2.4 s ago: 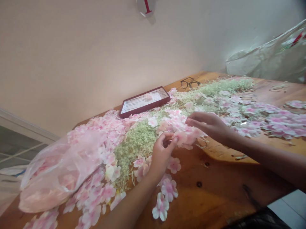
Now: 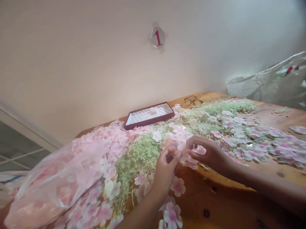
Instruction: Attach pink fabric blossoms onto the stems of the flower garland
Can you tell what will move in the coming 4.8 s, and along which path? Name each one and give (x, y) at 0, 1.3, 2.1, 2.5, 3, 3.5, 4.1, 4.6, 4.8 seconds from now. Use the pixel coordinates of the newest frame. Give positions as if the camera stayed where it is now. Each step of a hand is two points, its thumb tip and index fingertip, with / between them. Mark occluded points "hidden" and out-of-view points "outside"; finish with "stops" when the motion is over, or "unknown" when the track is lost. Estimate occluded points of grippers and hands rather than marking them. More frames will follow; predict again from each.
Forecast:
pink fabric blossom: (183, 155) (185, 154) (184, 155) (185, 155) (186, 156) (186, 156) (188, 157) (189, 161) (188, 161)
left hand: (180, 152)/(179, 154) (182, 151)/(184, 152) (186, 157)/(181, 152) (184, 154)/(182, 153) (184, 154)/(181, 152) (184, 155)/(181, 153) (185, 158)/(183, 154) (187, 159)/(184, 159) (187, 159)/(185, 159)
right hand: (190, 151)/(189, 153) (193, 150)/(192, 152) (192, 151)/(191, 153) (193, 151)/(193, 154) (195, 150)/(194, 153) (194, 151)/(194, 153) (197, 151)/(197, 153) (196, 154)/(197, 156) (195, 155)/(196, 156)

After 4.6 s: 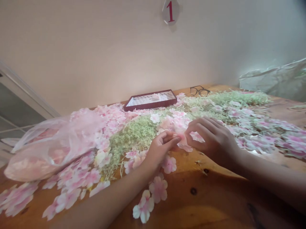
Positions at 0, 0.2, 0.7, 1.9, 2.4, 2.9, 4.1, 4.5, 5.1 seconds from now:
pale pink fabric petals: hidden hidden hidden hidden hidden hidden hidden (212, 136) (184, 137)
left hand: (181, 137)/(178, 137) (181, 137)/(179, 138) (180, 137)/(180, 137) (183, 140)/(179, 138) (182, 140)/(180, 141) (180, 138)/(178, 138) (180, 139)/(179, 140) (180, 139)/(179, 139) (177, 137)/(179, 131)
right hand: (191, 133)/(192, 135) (190, 134)/(191, 135) (189, 135)/(190, 137) (184, 139)/(185, 144) (184, 137)/(186, 145) (193, 123)/(189, 118) unknown

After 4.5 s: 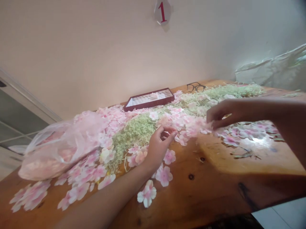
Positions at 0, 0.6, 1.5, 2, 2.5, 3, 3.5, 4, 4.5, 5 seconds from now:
pale pink fabric petals: (206, 127) (179, 129) (199, 129) (188, 111) (150, 95) hidden hidden hidden hidden hidden
pink and white fabric blossom: hidden hidden hidden hidden hidden hidden (186, 127) (187, 133) (190, 134) (185, 135)
left hand: (177, 132)/(176, 133) (173, 129)/(175, 125) (175, 130)/(176, 132) (173, 131)/(178, 131) (183, 144)/(192, 140) (163, 120)/(167, 118) (178, 143)/(177, 142) (181, 148)/(183, 150) (186, 135)/(187, 135) (184, 138)/(179, 136)
right hand: (213, 129)/(216, 130) (183, 134)/(183, 133) (202, 125)/(204, 126) (193, 104)/(196, 109) (146, 93)/(150, 95) (191, 112)/(193, 116) (187, 126)/(191, 131) (190, 129)/(192, 134) (193, 134)/(192, 136) (186, 136)/(187, 140)

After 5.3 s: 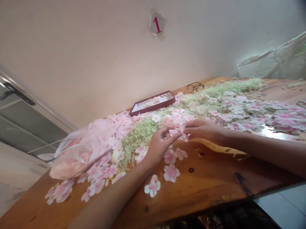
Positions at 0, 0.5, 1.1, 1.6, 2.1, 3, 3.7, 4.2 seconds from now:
left hand: (181, 132)/(178, 129) (180, 133)/(176, 131) (179, 133)/(174, 136) (179, 134)/(176, 134) (187, 142)/(181, 133) (179, 135)/(178, 133) (181, 136)/(181, 135) (177, 132)/(177, 136)
right hand: (183, 131)/(185, 135) (183, 131)/(186, 135) (182, 133)/(185, 135) (186, 129)/(186, 130) (188, 137)/(189, 135) (188, 132)/(186, 132) (189, 132)/(188, 131) (186, 134)/(186, 134)

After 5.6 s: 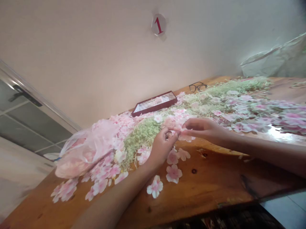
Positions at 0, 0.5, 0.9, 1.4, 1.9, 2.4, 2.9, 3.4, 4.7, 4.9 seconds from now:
left hand: (179, 131)/(178, 133) (180, 134)/(180, 135) (179, 135)/(179, 138) (178, 132)/(178, 139) (168, 127)/(166, 132) (179, 132)/(179, 134) (178, 131)/(180, 134) (179, 132)/(179, 134) (182, 133)/(180, 134) (182, 134)/(182, 133)
right hand: (184, 131)/(185, 133) (184, 136)/(184, 133) (185, 132)/(186, 135) (183, 134)/(184, 135) (184, 130)/(183, 132) (184, 132)/(184, 128) (186, 130)/(187, 125) (185, 132)/(186, 126) (184, 134)/(185, 128) (185, 133)/(185, 128)

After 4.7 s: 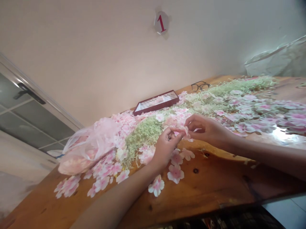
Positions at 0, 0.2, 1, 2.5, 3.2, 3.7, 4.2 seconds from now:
pink and white fabric blossom: (184, 131) (184, 132) (182, 132) (179, 139) (180, 131) (180, 130) (179, 128)
left hand: (184, 133)/(182, 133) (184, 133)/(184, 133) (183, 135)/(185, 134) (183, 137)/(187, 143) (179, 138)/(184, 128) (180, 134)/(185, 129) (180, 130)/(181, 130)
right hand: (187, 133)/(187, 127) (187, 133)/(187, 128) (183, 137)/(183, 135) (184, 148)/(184, 149) (187, 132)/(188, 134) (186, 135)/(187, 137) (187, 131)/(189, 133)

